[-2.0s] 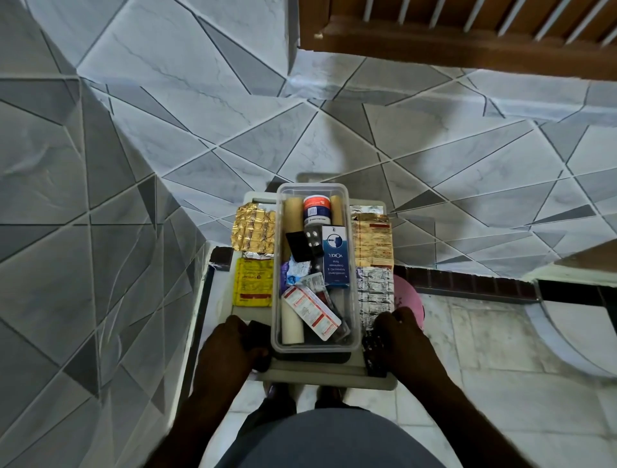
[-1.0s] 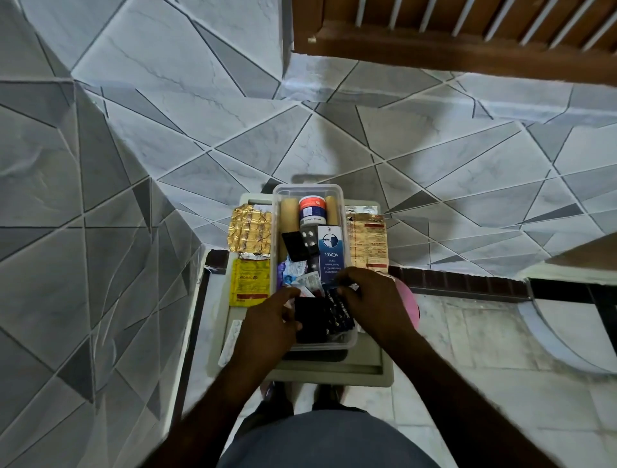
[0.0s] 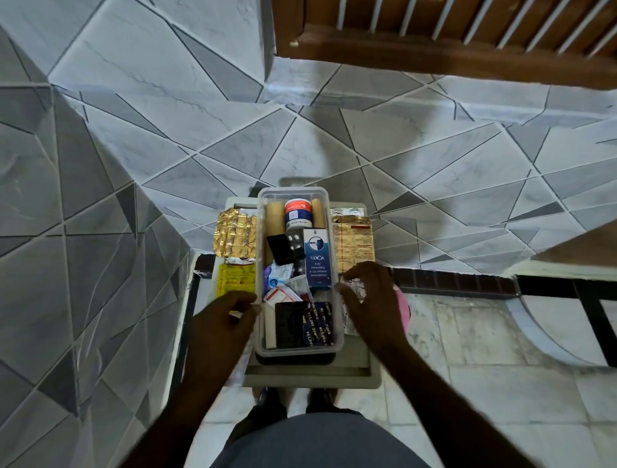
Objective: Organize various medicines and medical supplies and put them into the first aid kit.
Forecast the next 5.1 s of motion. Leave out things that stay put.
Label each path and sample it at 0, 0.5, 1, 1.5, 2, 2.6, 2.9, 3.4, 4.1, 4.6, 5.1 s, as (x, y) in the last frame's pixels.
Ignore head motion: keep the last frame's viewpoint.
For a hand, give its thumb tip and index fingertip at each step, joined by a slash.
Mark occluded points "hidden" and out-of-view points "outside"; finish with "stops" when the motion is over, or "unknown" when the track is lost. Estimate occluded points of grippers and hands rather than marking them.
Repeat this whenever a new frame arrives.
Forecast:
white round-pill blister pack: (225, 350) (231, 349) (230, 345) (200, 333) (273, 306) (292, 311) (295, 313) stops
silver foil blister pack: (355, 294) (358, 303) (359, 303) (368, 296) (305, 227) (282, 221) (280, 225) (283, 223) (283, 223) (283, 223) hidden
yellow medicine strip: (236, 281) (236, 281) (236, 281) (236, 281) (236, 281) (236, 281) (236, 281) (236, 281) (220, 287) (269, 299) (293, 312)
tan medicine strip with red stripe: (354, 243) (354, 243) (354, 243) (354, 243) (354, 243) (354, 243) (354, 243) (354, 243) (350, 240) (350, 203) (283, 217)
left hand: (257, 306)/(257, 297) (244, 360)/(213, 337) (240, 358)/(211, 334) (201, 339)/(197, 327) (273, 316)/(265, 284) (297, 297)/(281, 259) (296, 324)/(293, 281) (230, 279)/(212, 281) (209, 297)/(206, 292) (242, 299)/(247, 296) (273, 304)/(269, 298)
right hand: (339, 286)/(345, 280) (365, 304)/(372, 293) (360, 308)/(369, 291) (387, 288)/(384, 279) (329, 222)/(324, 211) (289, 232)/(294, 209) (286, 234)/(291, 207) (361, 216)/(364, 213) (368, 249)/(366, 245) (378, 217)/(373, 213) (304, 222)/(306, 220)

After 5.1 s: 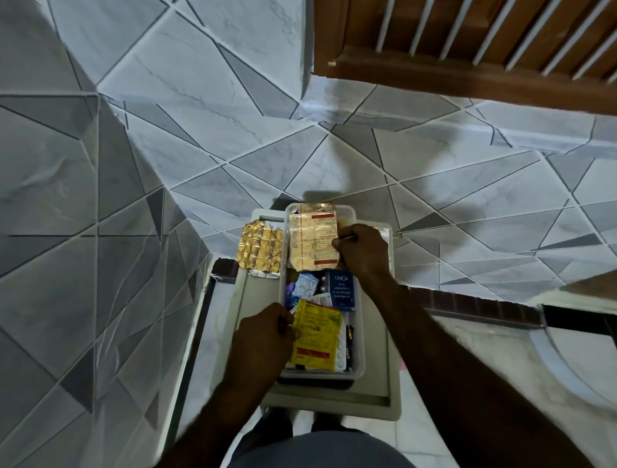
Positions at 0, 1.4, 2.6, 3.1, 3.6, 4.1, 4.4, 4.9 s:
gold foil blister pack: (260, 247) (260, 243) (273, 268) (323, 341) stops
white foil strip with purple print: (385, 236) (372, 249) (376, 232) (329, 294) (310, 297) (305, 291) stops
left hand: (296, 324)/(292, 317) (244, 246)/(238, 266) (241, 292)/(244, 285) (289, 343)/(283, 335) (323, 368)/(307, 323) (323, 365)/(314, 327) (270, 278)/(267, 271) (280, 273)/(248, 265)
right hand: (331, 242)/(333, 239) (371, 261)/(390, 256) (398, 246)/(397, 240) (350, 298)/(352, 287) (323, 313)/(323, 271) (324, 319)/(318, 276) (337, 284)/(339, 261) (366, 292)/(373, 280)

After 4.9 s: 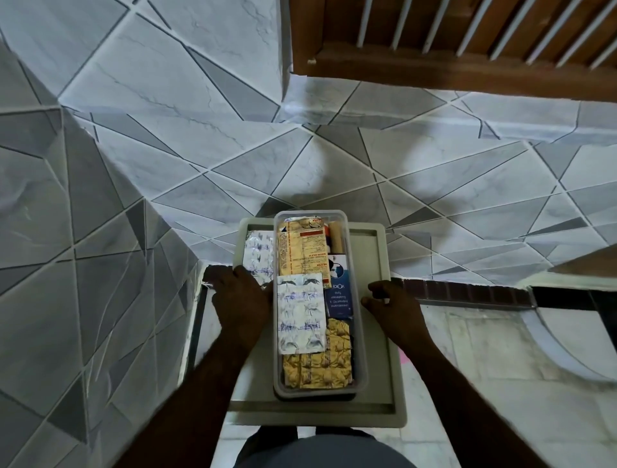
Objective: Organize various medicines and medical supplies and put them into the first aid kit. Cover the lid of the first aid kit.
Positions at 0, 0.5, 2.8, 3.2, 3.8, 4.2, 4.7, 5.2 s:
white foil strip with purple print: (258, 255) (261, 260) (318, 308) (318, 308) (318, 308) hidden hidden hidden
clear plastic first aid box: (317, 302) (317, 302) (311, 303) (306, 308) (311, 310) (277, 313) hidden hidden
dark lid with green FIRST AID label: hidden hidden hidden (361, 312) (427, 281) (326, 309) (311, 307) (311, 307)
left hand: (274, 285)/(240, 279) (243, 274)/(240, 278) (275, 309)/(286, 301) (269, 316)/(281, 306) (277, 316)/(286, 308) (272, 293)/(279, 293) (275, 301)/(277, 291) (278, 300)/(272, 298)

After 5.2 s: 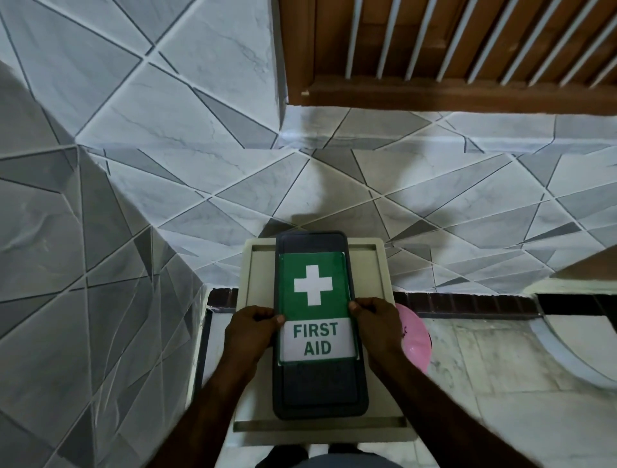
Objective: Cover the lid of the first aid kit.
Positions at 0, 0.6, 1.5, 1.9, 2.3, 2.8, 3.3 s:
left hand: (283, 317)/(278, 315) (288, 232)/(283, 242) (281, 279)/(281, 280) (281, 324)/(278, 322) (286, 398)/(278, 383) (296, 417)/(279, 391) (305, 419)/(280, 391)
right hand: (352, 303)/(350, 304) (335, 225)/(334, 241) (349, 277)/(344, 281) (354, 314)/(352, 316) (356, 373)/(358, 373) (343, 414)/(360, 392) (347, 410)/(362, 394)

